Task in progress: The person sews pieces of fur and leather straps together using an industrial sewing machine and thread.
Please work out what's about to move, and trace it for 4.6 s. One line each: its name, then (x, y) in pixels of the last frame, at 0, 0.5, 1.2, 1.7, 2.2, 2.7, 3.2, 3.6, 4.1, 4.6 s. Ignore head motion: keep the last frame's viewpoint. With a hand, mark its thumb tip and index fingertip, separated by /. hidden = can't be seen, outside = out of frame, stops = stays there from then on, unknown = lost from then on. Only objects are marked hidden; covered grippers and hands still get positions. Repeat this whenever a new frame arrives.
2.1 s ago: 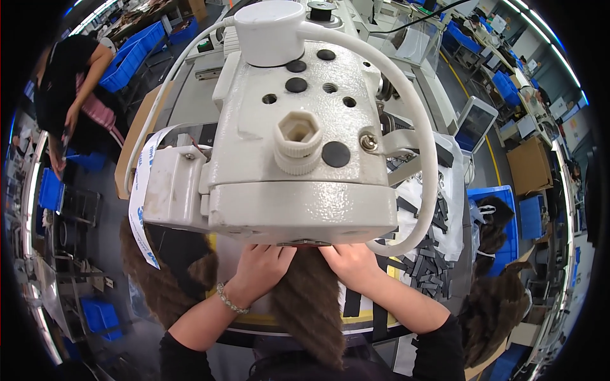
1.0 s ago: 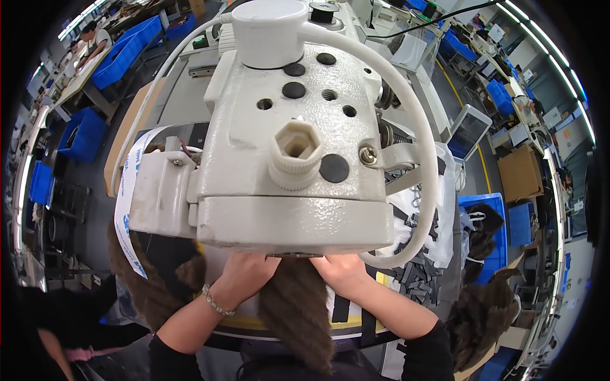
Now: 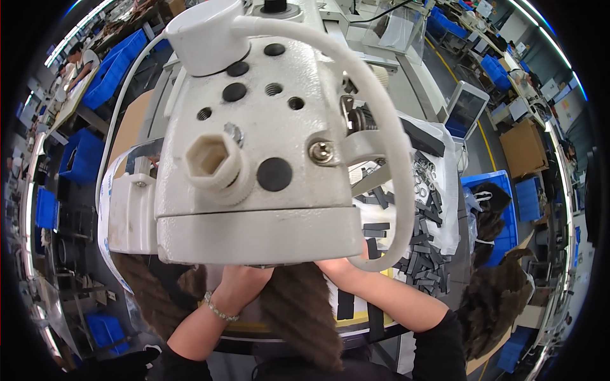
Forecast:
brown fur strip: (302, 311) (306, 307) (306, 302) (292, 305) (291, 301) (297, 299) stops
short black leather tab: hidden hidden hidden hidden (372, 230) (372, 230) (372, 230) (372, 225) (318, 288) (300, 291)
left hand: (268, 256)/(276, 238) (274, 254)/(276, 244) (276, 269)/(276, 260) (255, 331)/(287, 299) (311, 279)/(322, 260) (296, 272)/(310, 260) (310, 297)/(319, 266) (313, 306)/(321, 268) (304, 312)/(308, 287) (292, 298)/(294, 293)
right hand: (315, 250)/(307, 243) (324, 251)/(313, 244) (325, 254)/(317, 247) (319, 322)/(297, 293) (311, 335)/(295, 323) (317, 339)/(318, 335) (325, 348)/(319, 338) (375, 232)/(379, 223) (329, 296)/(329, 290) (418, 186)/(417, 176)

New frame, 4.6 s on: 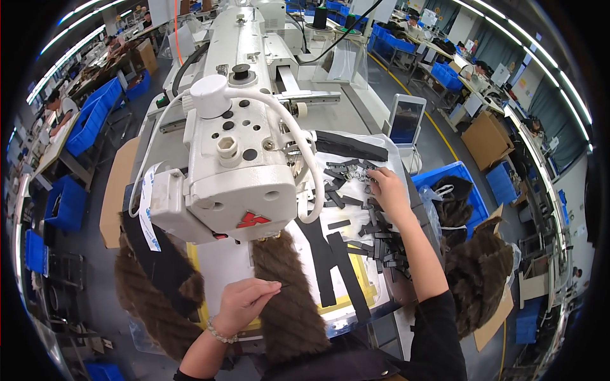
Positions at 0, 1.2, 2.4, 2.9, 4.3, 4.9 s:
short black leather tab: (284, 285) (300, 283) (274, 243) stops
small metal ring: (368, 175) (299, 273) (279, 245) (284, 246) (277, 243) (279, 242)
left hand: (278, 292)/(278, 286) (294, 305)/(296, 296) (270, 272)/(262, 251) (277, 261)/(272, 239) (269, 252)/(269, 240) (268, 251)/(266, 244)
right hand: (372, 189)/(370, 181) (305, 278)/(304, 269) (286, 248)/(283, 242) (290, 250)/(289, 246) (286, 253)/(278, 250) (289, 242)/(288, 236)

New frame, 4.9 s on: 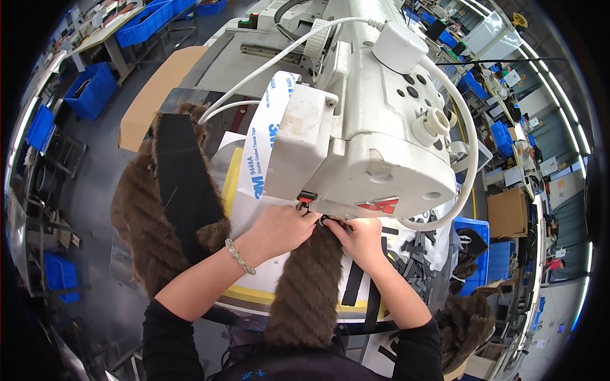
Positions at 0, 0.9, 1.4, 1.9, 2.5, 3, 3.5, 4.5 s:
left hand: (310, 225)/(312, 217) (311, 228)/(315, 217) (313, 228)/(310, 223) (306, 230)/(309, 224) (304, 230)/(306, 228) (304, 226)/(306, 223) (305, 223)/(305, 224) (293, 287)/(286, 229)
right hand: (331, 224)/(334, 217) (328, 219)/(335, 211) (332, 220)/(330, 211) (334, 227)/(331, 220) (332, 228)/(324, 217) (334, 224)/(331, 216) (332, 218)/(330, 212) (341, 277)/(330, 258)

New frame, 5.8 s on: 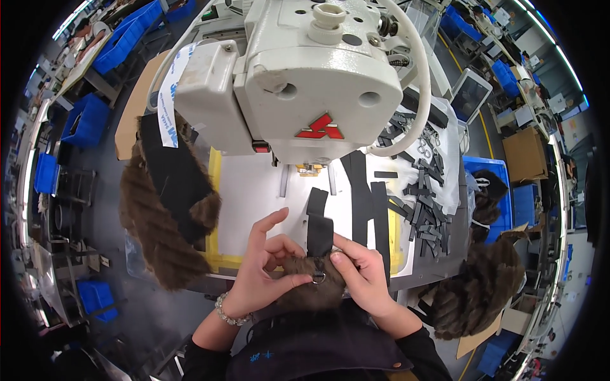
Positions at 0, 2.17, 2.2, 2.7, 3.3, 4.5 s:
brown fur strip: (313, 284) (496, 286) stops
long black leather strap: (359, 198) (359, 198) (359, 198) (370, 189) (365, 188) (363, 197)
left hand: (309, 279)/(282, 209) (348, 262)/(370, 247) (350, 261)/(371, 247) (350, 228)/(357, 203) (349, 219)/(350, 194) (357, 243)/(366, 224)
right hand: (330, 254)/(321, 241) (525, 273)/(527, 274) (531, 274)/(535, 275) (415, 249)/(419, 227) (354, 223)/(357, 219) (365, 242)/(369, 221)

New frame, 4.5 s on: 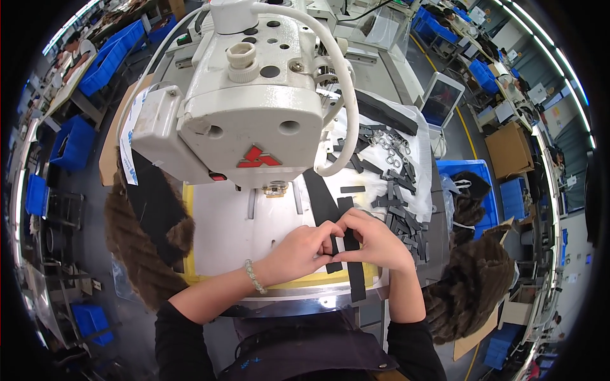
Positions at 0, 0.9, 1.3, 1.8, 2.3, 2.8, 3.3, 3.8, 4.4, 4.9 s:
long black leather strap: (325, 215) (330, 214) (325, 213) (319, 214) (309, 220) (296, 214) (274, 209) (279, 203) (281, 200) (282, 198)
left hand: (331, 259)/(339, 239) (322, 268)/(337, 262) (304, 267)/(319, 261) (296, 266)/(309, 260) (296, 281)/(309, 267) (280, 282)/(286, 260) (284, 264)/(283, 228) (292, 257)/(296, 226) (294, 250)/(292, 218) (295, 253)/(296, 213)
right hand: (339, 257)/(341, 237) (336, 189)/(325, 178) (345, 171)/(343, 164) (354, 169)/(355, 157) (339, 190)/(328, 166) (339, 191)/(329, 172) (315, 212)/(311, 205) (318, 210)/(314, 202) (317, 219)/(313, 214) (316, 218)/(312, 212)

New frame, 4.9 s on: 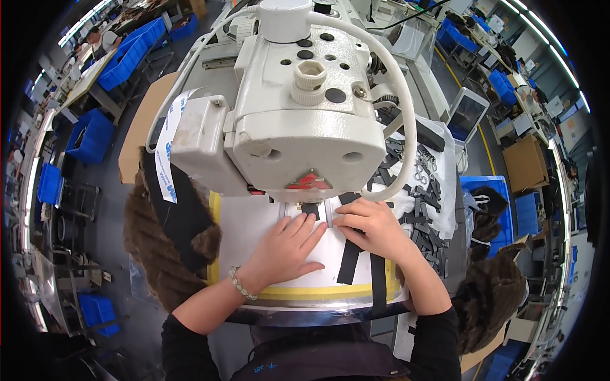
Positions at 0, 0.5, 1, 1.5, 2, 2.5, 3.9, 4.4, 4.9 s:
brown fur strip with black backing: (179, 213) (179, 213) (179, 213) (177, 206) (260, 257) (301, 319) (308, 314) stops
left hand: (319, 264)/(323, 226) (318, 260)/(319, 220) (321, 258)/(321, 216) (239, 250)/(243, 222) (294, 303)/(297, 295) (318, 359)/(325, 355) (288, 279)/(294, 265) (310, 241)/(317, 223) (310, 240)/(319, 222)
right hand: (343, 231)/(339, 225) (343, 229)/(340, 225) (345, 236)/(343, 232) (354, 232)/(349, 226) (321, 280)/(294, 243) (317, 290)/(298, 268) (324, 286)/(316, 277) stops

